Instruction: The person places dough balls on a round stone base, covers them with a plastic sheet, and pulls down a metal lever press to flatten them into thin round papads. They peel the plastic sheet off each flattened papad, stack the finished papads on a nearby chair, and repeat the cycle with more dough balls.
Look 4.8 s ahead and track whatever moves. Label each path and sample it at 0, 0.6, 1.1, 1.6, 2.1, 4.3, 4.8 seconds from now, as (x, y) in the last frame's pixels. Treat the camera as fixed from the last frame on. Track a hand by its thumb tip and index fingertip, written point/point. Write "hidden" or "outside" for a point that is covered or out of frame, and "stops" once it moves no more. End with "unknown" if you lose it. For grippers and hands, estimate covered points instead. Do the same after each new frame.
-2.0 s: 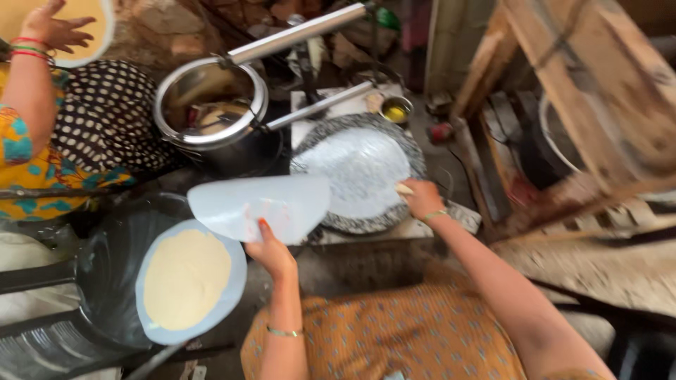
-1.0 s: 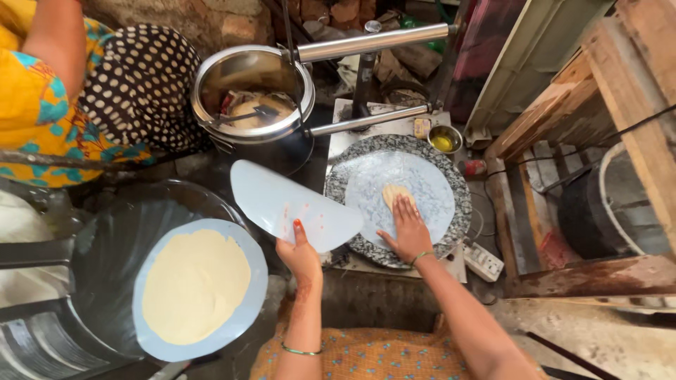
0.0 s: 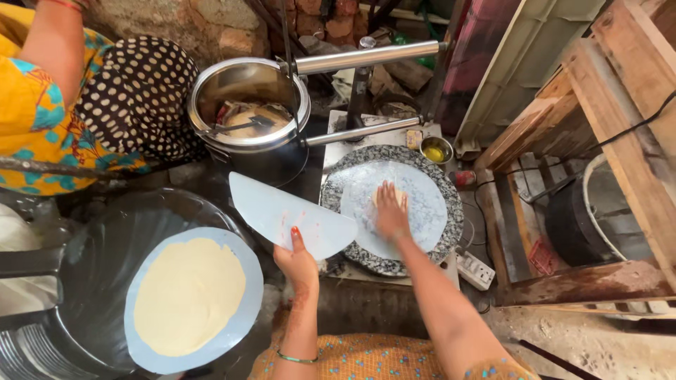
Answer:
round translucent plastic sheet: (290, 216) (297, 219) (300, 213) (302, 215) (338, 182) (393, 206) (389, 210)
left hand: (294, 230)/(288, 216) (301, 228)/(292, 215) (307, 226)/(299, 219) (308, 229)/(299, 218) (341, 244)/(349, 212) unknown
right hand: (373, 195)/(377, 173) (380, 221)/(389, 201) (368, 201)/(388, 179) (366, 187)/(388, 173) (377, 224)/(387, 203) (391, 255)/(388, 249) (395, 243)/(393, 239)

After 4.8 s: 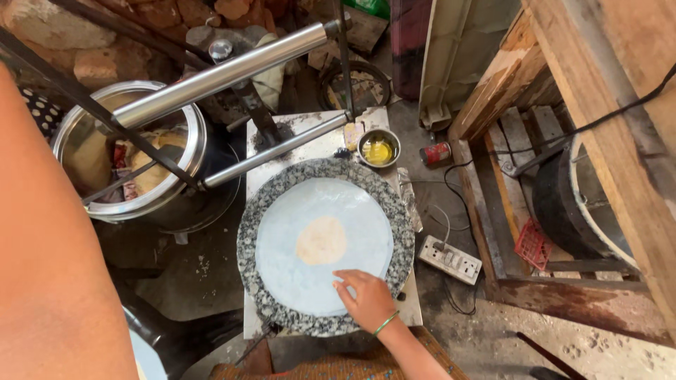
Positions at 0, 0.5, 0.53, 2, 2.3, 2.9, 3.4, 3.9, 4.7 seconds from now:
metal lever press with steel rollers: hidden (251, 183) (251, 185) (316, 225) (318, 224) stops
long dark brown stick: (551, 357) (551, 357) (551, 357) outside outside (522, 317) (508, 313) (506, 318) (508, 320)
right hand: (337, 285)/(337, 276) (379, 280)/(381, 275) (387, 276)/(390, 271) outside outside (524, 321)/(531, 312) (517, 325)/(521, 314) (504, 321)/(516, 332) (509, 325)/(517, 329)

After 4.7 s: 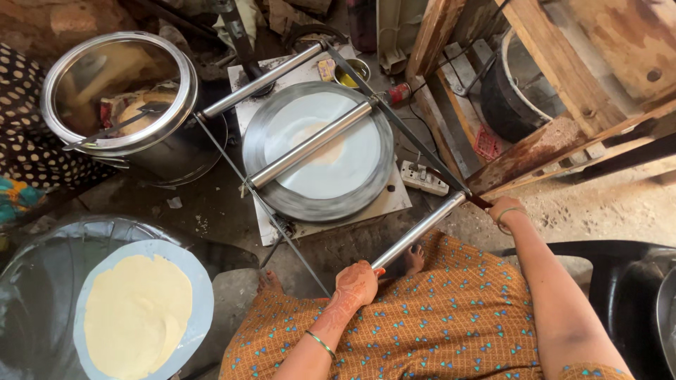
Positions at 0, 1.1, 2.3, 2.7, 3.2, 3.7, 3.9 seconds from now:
long dark brown stick: (477, 201) (481, 205) (475, 204) (475, 204) (546, 231) stops
right hand: (479, 207)/(486, 211) (485, 210)/(484, 210) (482, 210)/(490, 220) (482, 210)/(494, 222) (569, 229)/(569, 225) (579, 238)/(574, 237) (578, 239)/(578, 236)

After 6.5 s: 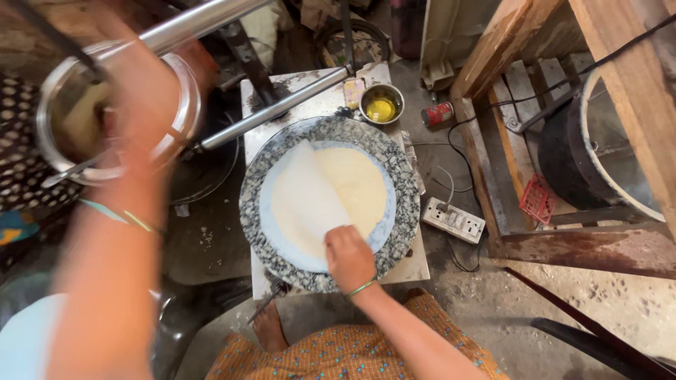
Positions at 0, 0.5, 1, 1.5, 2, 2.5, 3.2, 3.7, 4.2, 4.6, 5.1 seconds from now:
round translucent plastic sheet: (308, 203) (244, 270) (245, 309) (221, 283) (264, 240) (341, 217) (316, 212) (326, 203) stops
round translucent plastic sheet: (336, 201) (336, 201) (336, 201) (337, 195) (323, 148) (75, 296) (76, 355) stops
piece of pale dough: (338, 197) (338, 197) (338, 197) (336, 189) (328, 148) (85, 288) (75, 347) stops
left hand: (245, 96)/(156, 31) (221, 285)/(218, 279) (197, 325)/(195, 303) (191, 306)/(199, 292) (251, 259)/(257, 260) (323, 226)/(328, 222) (308, 237)/(313, 227) (298, 240)/(301, 231) (304, 248)/(308, 237) (312, 257)/(321, 256) (307, 260)/(318, 262)
right hand: (330, 247)/(330, 242) (268, 349)/(275, 340) (325, 265)/(326, 261) (341, 257)/(335, 222) (377, 170)/(368, 167) (160, 297)/(134, 299) (404, 209)/(412, 203) (393, 208)/(393, 208) (415, 201)/(421, 203) (377, 122)/(390, 115) (371, 98)/(380, 104)

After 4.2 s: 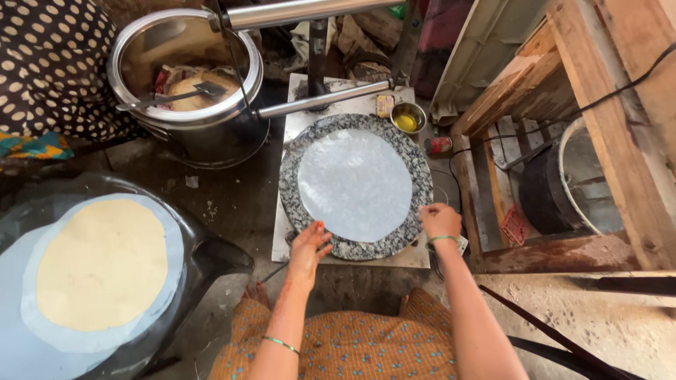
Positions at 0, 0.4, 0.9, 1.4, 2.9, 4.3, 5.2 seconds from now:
left hand: (319, 227)/(320, 221) (322, 239)/(328, 242) (317, 240)/(326, 245) (309, 232)/(320, 235) (289, 214)/(297, 217) outside outside
right hand: (420, 205)/(424, 208) (399, 133)/(409, 131) (399, 112)/(402, 120) (371, 202)/(376, 178) (505, 268)/(512, 268) outside outside

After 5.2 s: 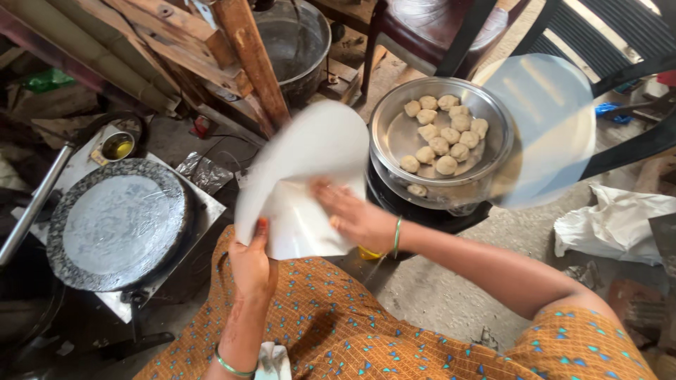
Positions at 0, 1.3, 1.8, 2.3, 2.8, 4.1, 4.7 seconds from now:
round translucent plastic sheet: (304, 182) (55, 276) (54, 286) (44, 290) stops
piece of pale dough: hidden (372, 125) (162, 202) (140, 216) (136, 217) (134, 214) hidden
left hand: (272, 220)/(273, 210) (97, 315)/(92, 307) (108, 306)/(107, 303) (108, 309)/(104, 307) (111, 303)/(108, 301) stops
right hand: (329, 223)/(317, 188) (375, 114)/(364, 120) (163, 205)/(151, 200) (122, 228)/(120, 202) (125, 216)/(137, 219) (141, 223)/(128, 199) (124, 224)/(108, 205)

